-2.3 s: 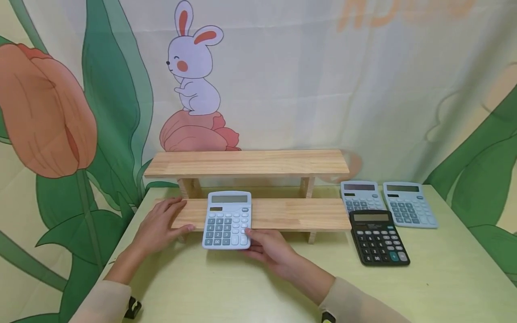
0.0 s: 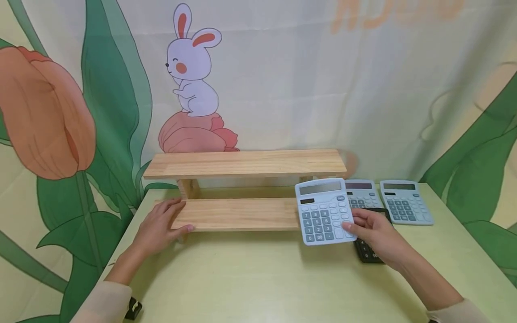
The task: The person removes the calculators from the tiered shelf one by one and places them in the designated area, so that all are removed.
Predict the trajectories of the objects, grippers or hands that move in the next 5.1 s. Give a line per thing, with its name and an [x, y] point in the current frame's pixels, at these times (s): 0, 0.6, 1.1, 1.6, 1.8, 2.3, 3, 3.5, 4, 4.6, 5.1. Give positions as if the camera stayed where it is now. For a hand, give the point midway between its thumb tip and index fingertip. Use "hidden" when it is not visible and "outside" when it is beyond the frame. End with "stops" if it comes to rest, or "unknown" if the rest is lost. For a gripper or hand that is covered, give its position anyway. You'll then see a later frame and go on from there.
light blue calculator: [325, 212] [374, 212] [416, 217] [429, 229] [427, 233] [422, 234] [419, 237] [419, 238] [416, 241] stops
right hand: [334, 213] [384, 215] [425, 219] [439, 227] [436, 230] [430, 232] [428, 236] [430, 234] [425, 207] [356, 167] [333, 173]

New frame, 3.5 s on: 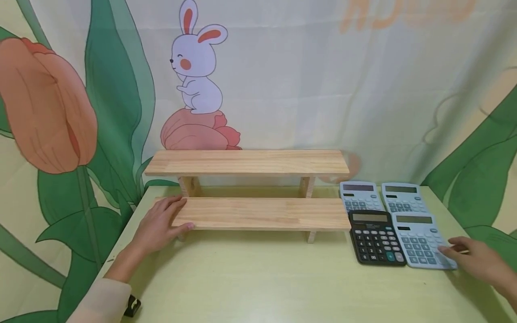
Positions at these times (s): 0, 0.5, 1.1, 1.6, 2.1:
left hand: [195, 207] [196, 206] [226, 169] [234, 173] [238, 174]
right hand: [431, 237] [427, 210] [360, 168] [337, 174] unknown

